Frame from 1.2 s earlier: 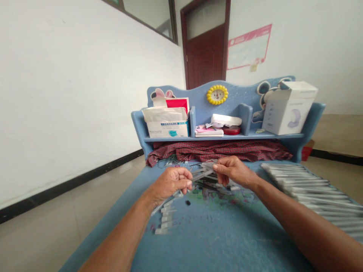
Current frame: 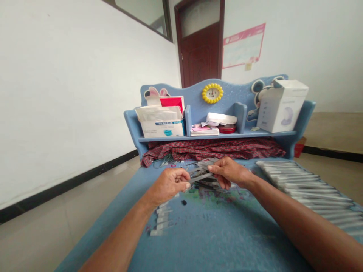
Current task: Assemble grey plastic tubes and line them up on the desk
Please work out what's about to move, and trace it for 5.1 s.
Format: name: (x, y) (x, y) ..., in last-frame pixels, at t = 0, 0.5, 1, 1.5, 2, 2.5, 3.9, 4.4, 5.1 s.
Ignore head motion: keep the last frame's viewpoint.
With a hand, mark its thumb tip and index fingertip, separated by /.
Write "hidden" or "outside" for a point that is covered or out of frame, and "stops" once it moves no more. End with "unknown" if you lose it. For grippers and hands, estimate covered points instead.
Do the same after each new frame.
grey plastic pen tube: (195, 179) (194, 170) (195, 169) (268, 164) (295, 173) hidden hidden hidden hidden
grey plastic pen tube: hidden hidden hidden hidden hidden hidden (194, 181) (187, 177) (188, 176)
left hand: (192, 186)/(191, 184) (190, 178)/(188, 177) (199, 173)/(192, 173) (200, 174)/(194, 173) (199, 178)/(196, 179) (196, 183)/(193, 184) (194, 185)/(197, 185) (186, 179)/(187, 183) (187, 181)/(188, 185)
right hand: (206, 167)/(217, 177) (207, 160)/(211, 170) (201, 169)/(200, 166) (286, 164)/(284, 167) (313, 174)/(302, 171) (250, 181)/(250, 184) (203, 180)/(205, 181) unknown

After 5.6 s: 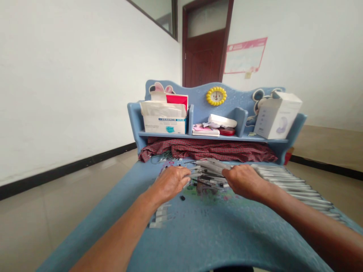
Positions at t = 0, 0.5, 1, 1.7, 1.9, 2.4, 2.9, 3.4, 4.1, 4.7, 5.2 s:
grey plastic pen tube: (191, 176) (195, 179) (187, 164) (194, 174) (197, 175) (198, 179) (198, 180) stops
left hand: (191, 180)/(192, 184) (195, 184)/(195, 189) (193, 165)/(193, 166) (197, 177)/(198, 176) (198, 181)/(199, 180) (199, 186)/(199, 185) (199, 186)/(199, 189) (200, 187)/(200, 188) (201, 187)/(200, 188) (200, 189)/(199, 190) (199, 187)/(199, 187)
right hand: (230, 177)/(228, 179) (219, 175)/(217, 178) (222, 180)/(222, 182) (218, 175)/(216, 177) (213, 175)/(214, 175) (213, 177)/(211, 178) (207, 177)/(210, 183) (209, 181)/(212, 181) (210, 178)/(216, 185) (208, 181)/(216, 187) (208, 175)/(216, 185)

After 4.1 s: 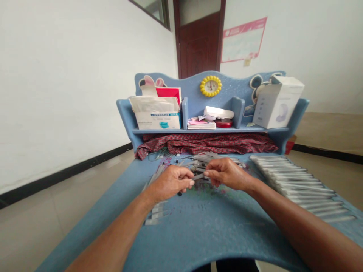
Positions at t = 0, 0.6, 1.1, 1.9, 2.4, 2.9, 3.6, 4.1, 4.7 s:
grey plastic pen tube: (195, 178) (196, 180) (195, 177) (183, 170) (179, 164) (176, 160) (181, 163) stops
translucent grey pen cap: hidden hidden hidden hidden (204, 172) (202, 169) (197, 175) (197, 176) hidden
left hand: (195, 183)/(194, 184) (194, 185)/(194, 186) (193, 182)/(194, 183) (188, 168)/(184, 171) (182, 159)/(179, 161) (176, 156)/(172, 157) (180, 159)/(178, 159) (182, 161)/(181, 164) (190, 163)/(188, 166)
right hand: (203, 173)/(210, 180) (202, 176)/(210, 182) (202, 170)/(211, 180) (209, 177)/(209, 177) (204, 177)/(206, 175) (203, 172)/(207, 169) (194, 177)/(196, 179) (195, 178)/(198, 182) (193, 177)/(192, 176)

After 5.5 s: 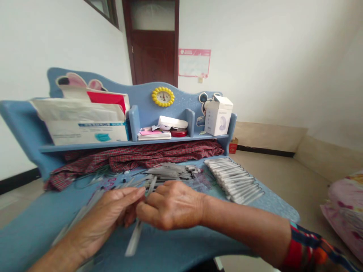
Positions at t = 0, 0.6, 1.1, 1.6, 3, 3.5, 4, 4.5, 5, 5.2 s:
grey plastic pen tube: (142, 215) (230, 172) hidden hidden hidden hidden hidden hidden hidden hidden
grey plastic pen tube: hidden hidden hidden hidden hidden hidden (136, 194) (123, 186) (118, 191) (120, 191)
left hand: (148, 191)/(142, 205) (155, 198)/(148, 216) (152, 200)/(146, 215) (140, 194)/(132, 209) (134, 206)/(126, 220) (138, 202)/(142, 197) (133, 203)/(141, 199) (118, 194)/(123, 190) (112, 196)/(118, 192) (114, 198)/(121, 196)
right hand: (144, 214)/(147, 211) (243, 169)/(239, 173) (239, 171)/(236, 175) (187, 196)/(187, 194) (173, 193)/(173, 194) (167, 195)/(167, 197) (157, 190)/(159, 188) (168, 198)/(167, 199) (167, 182)/(168, 184) (167, 181)/(168, 183)

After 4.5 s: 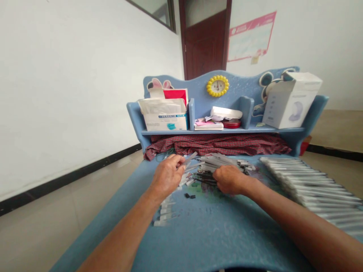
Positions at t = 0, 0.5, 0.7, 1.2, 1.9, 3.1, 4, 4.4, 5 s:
grey plastic pen tube: (186, 162) (183, 164) (184, 165) (185, 167) (194, 160) (190, 162) (193, 169) (201, 173) (200, 177)
left hand: (183, 167)/(186, 164) (179, 167)/(183, 165) (181, 169)/(185, 169) (182, 170)/(186, 171) (196, 167)/(193, 167) (195, 164)/(195, 163) (199, 169)/(198, 168) (206, 177)/(206, 178) (205, 180)/(206, 184)
right hand: (220, 181)/(219, 182) (221, 167)/(221, 169) (221, 165)/(221, 168) (221, 167)/(221, 168) (224, 174)/(223, 177) (214, 185)/(215, 185) (208, 161)/(207, 163) (209, 156)/(207, 156) (207, 161)/(206, 161)

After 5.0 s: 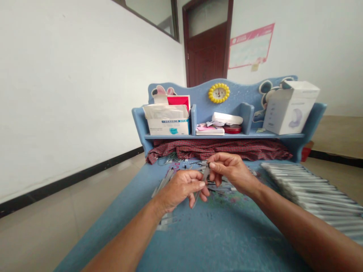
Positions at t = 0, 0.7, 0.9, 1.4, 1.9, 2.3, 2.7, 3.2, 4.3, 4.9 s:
left hand: (207, 184)/(208, 188) (208, 188)/(209, 194) (209, 190)/(207, 199) (207, 191)/(205, 198) (201, 190)/(203, 195) (202, 188)/(203, 194) (203, 190)/(205, 194) (203, 190)/(205, 194) (205, 189)/(202, 192) (203, 184)/(199, 187)
right hand: (209, 165)/(208, 166) (213, 176)/(216, 178) (214, 175)/(215, 178) (212, 177)/(216, 181) (210, 173)/(220, 182) (210, 174)/(220, 182) (211, 174)/(216, 180) (211, 175)/(219, 180) (209, 175)/(226, 185) (217, 170)/(227, 179)

